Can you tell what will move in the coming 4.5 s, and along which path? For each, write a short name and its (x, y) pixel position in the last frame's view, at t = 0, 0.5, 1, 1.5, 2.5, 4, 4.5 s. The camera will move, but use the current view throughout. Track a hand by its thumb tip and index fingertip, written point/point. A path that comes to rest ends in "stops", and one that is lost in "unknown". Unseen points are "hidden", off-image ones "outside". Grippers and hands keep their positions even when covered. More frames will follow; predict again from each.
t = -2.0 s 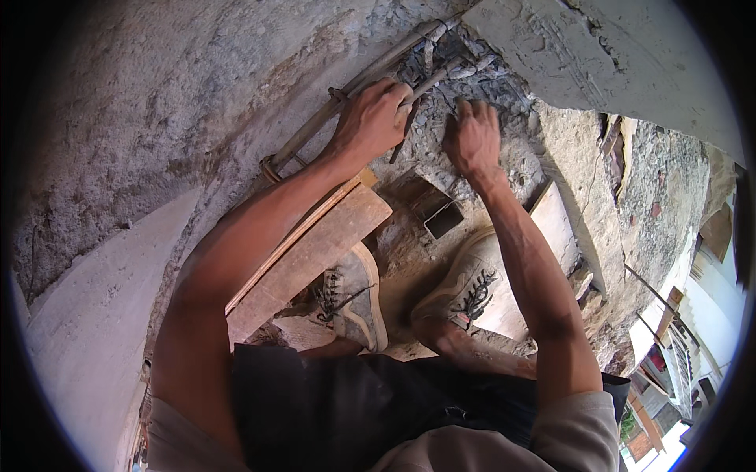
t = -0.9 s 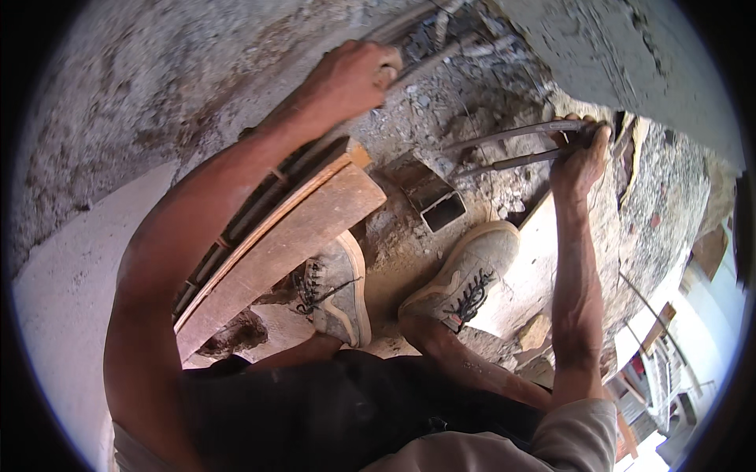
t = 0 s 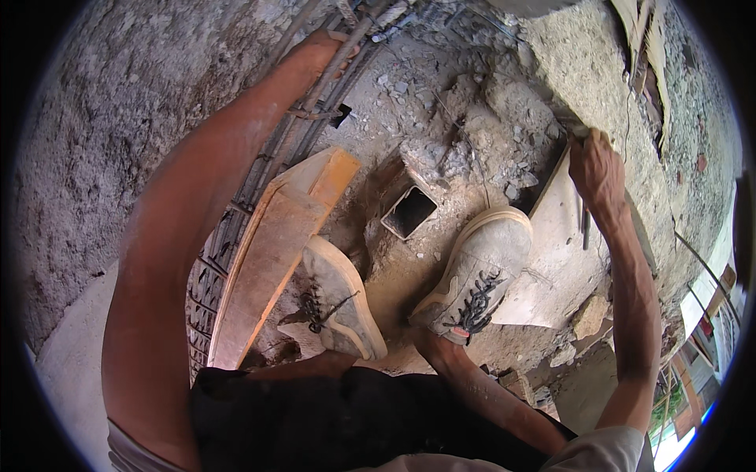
thin tie wire: (478, 168) (453, 136) (426, 106) (397, 78) (406, 94) (372, 73) (399, 106)
left hand: (359, 50)/(356, 52) (358, 45)/(357, 47) (364, 45)/(369, 48) (369, 45)/(366, 44) (341, 43)/(330, 46) (352, 23)/(352, 41) (347, 55)/(346, 57)
right hand: (579, 140)/(588, 140) (550, 144)/(558, 138) (368, 86)/(367, 81) (352, 74)/(360, 75) (406, 98)/(413, 103) (338, 81)/(338, 81) (375, 75)/(361, 82)

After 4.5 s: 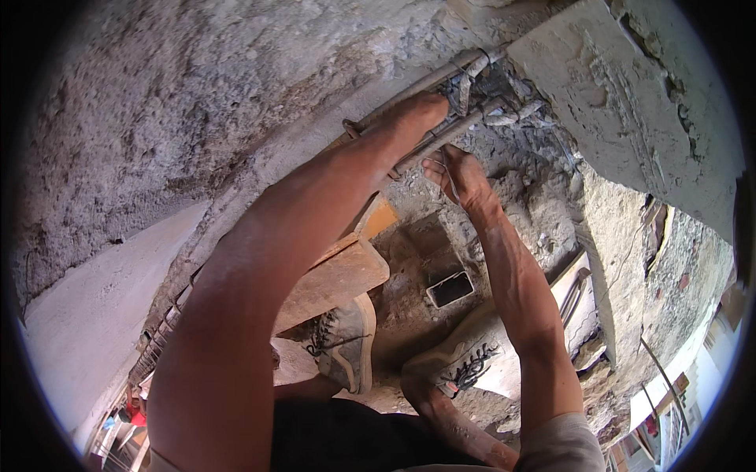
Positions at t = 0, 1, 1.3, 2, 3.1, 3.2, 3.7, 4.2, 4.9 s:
thin tie wire: (449, 175) (436, 160) (420, 171) (442, 168) (432, 132) (434, 129) (429, 157) (458, 157) (480, 133)
left hand: (433, 120)/(431, 120) (455, 123)/(447, 128) (437, 112)/(440, 123) (435, 108)/(431, 119) (432, 131)/(420, 121) (419, 121)/(413, 115) (422, 142)/(415, 141) (430, 129)/(429, 123) (454, 97)/(443, 95)
right hand: (445, 144)/(430, 144) (438, 126)/(431, 118) (422, 130)/(417, 127) (449, 182)/(437, 192) (435, 131)/(428, 133) (445, 130)/(437, 133) (447, 136)/(434, 130) (506, 138)/(498, 142) (496, 127)/(487, 137)

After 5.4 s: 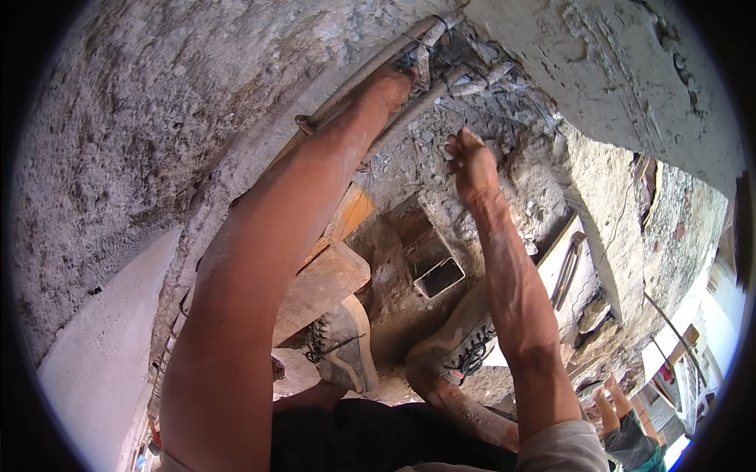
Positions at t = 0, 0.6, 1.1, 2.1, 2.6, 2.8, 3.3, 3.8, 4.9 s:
thin tie wire: (451, 116) (476, 115) (450, 126) (467, 111) (504, 153) (509, 150) (506, 145) (512, 158) (435, 93)
left hand: (409, 80)/(405, 83) (407, 87)/(397, 85) (407, 84)/(403, 89) (367, 126)/(360, 119) (386, 97)/(379, 94) (404, 73)/(409, 79) (425, 95)/(423, 96) (431, 95)/(430, 99) (424, 81)/(424, 80)
right hand: (468, 127)/(459, 137) (499, 137)/(484, 135) (467, 136)/(455, 139) (475, 125)/(466, 128) (537, 186)/(531, 197) (548, 197)/(544, 193) (563, 203)/(566, 213) (549, 209)/(543, 212) (439, 88)/(438, 83)

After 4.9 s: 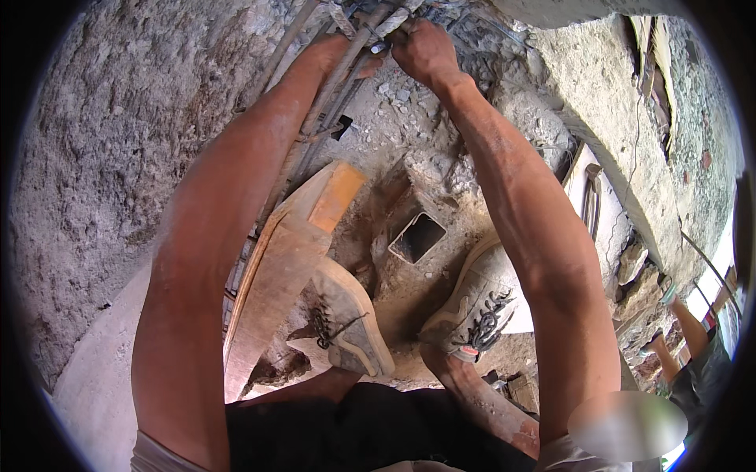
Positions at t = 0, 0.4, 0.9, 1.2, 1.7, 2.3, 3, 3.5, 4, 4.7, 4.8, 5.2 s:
thin tie wire: (387, 47) (405, 40) (383, 43) hidden hidden hidden hidden (372, 62) (369, 78) (379, 69) (381, 65) (381, 63)
left hand: (371, 38)/(375, 39) (379, 41)/(382, 41) (383, 38)/(384, 37) (377, 42)/(377, 40) (362, 55)/(361, 53) (355, 64)/(353, 60) (369, 58)/(363, 51) (362, 61)/(361, 53) (356, 59)/(355, 64) (372, 61)/(370, 66) (372, 63)/(369, 67) (368, 62)/(360, 66)
right hand: (386, 40)/(387, 36) (428, 60)/(416, 47) (401, 48)/(405, 51) (384, 39)/(386, 32) (371, 44)/(378, 45) (416, 37)/(418, 41) (417, 44)/(417, 37) (369, 83)/(371, 57) (359, 91)/(371, 89) (391, 104)/(396, 91) (391, 102)/(396, 88) (367, 82)/(373, 90)

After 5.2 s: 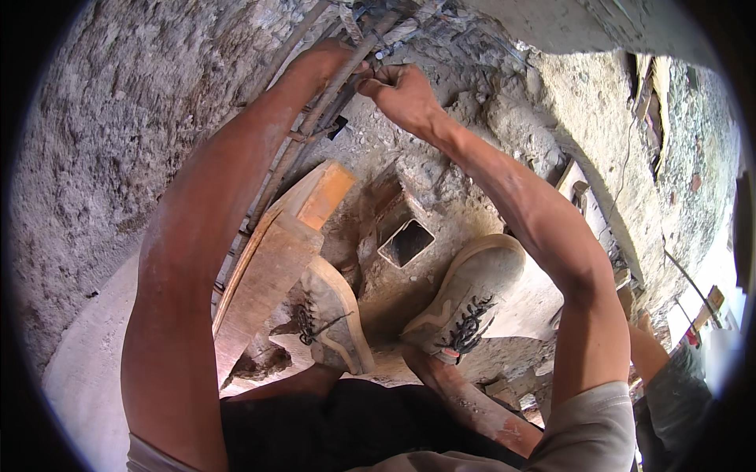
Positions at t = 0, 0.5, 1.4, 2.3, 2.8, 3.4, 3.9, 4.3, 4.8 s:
thin tie wire: (380, 68) (362, 84) (449, 61) (423, 27) (372, 16) (367, 12) (363, 8) (359, 5) (357, 2)
left hand: (368, 66)/(359, 70) (374, 69)/(366, 74) (365, 54)/(367, 51) (411, 53)/(382, 30) (410, 30)/(390, 36) (373, 43)/(359, 42) (392, 65)/(368, 42) (408, 55)/(389, 17) (402, 56)/(384, 24)
right hand: (366, 87)/(371, 95) (366, 110)/(372, 119) (505, 83)/(494, 84) (471, 27)/(445, 22) outside/(361, 3) (347, 31)/(350, 28) (355, 10)/(359, 7) outside outside

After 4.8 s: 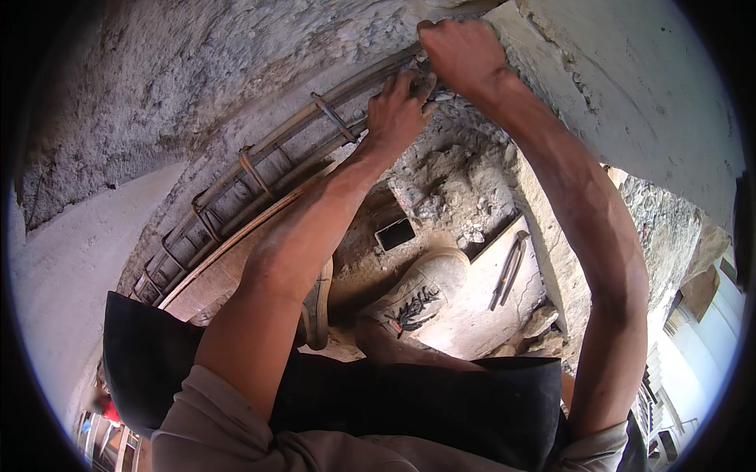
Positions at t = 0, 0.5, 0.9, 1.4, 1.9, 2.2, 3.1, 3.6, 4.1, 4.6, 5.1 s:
thin tie wire: (425, 64) (418, 93) (447, 87) (436, 103) (426, 66) (420, 72) (431, 99) (429, 89) (408, 67) (399, 74) (409, 103)
left hand: (433, 109)/(432, 83) (426, 109)/(430, 97) (431, 107)/(433, 101) (425, 115)/(428, 109) (424, 79)/(423, 68) (425, 91)/(425, 77) (412, 110)/(403, 81) (413, 109)/(408, 79) (411, 105)/(404, 80) (401, 98)/(398, 79) (398, 101)/(398, 86)
right hand: (440, 50)/(441, 42) (433, 90)/(437, 88) (468, 87)/(474, 87) (462, 107)/(464, 94) (442, 53)/(448, 44) (440, 71)/(443, 69) (454, 113)/(452, 106) (448, 85)/(447, 81) (424, 72)/(427, 73) (416, 81)/(412, 79) (428, 116)/(421, 111)

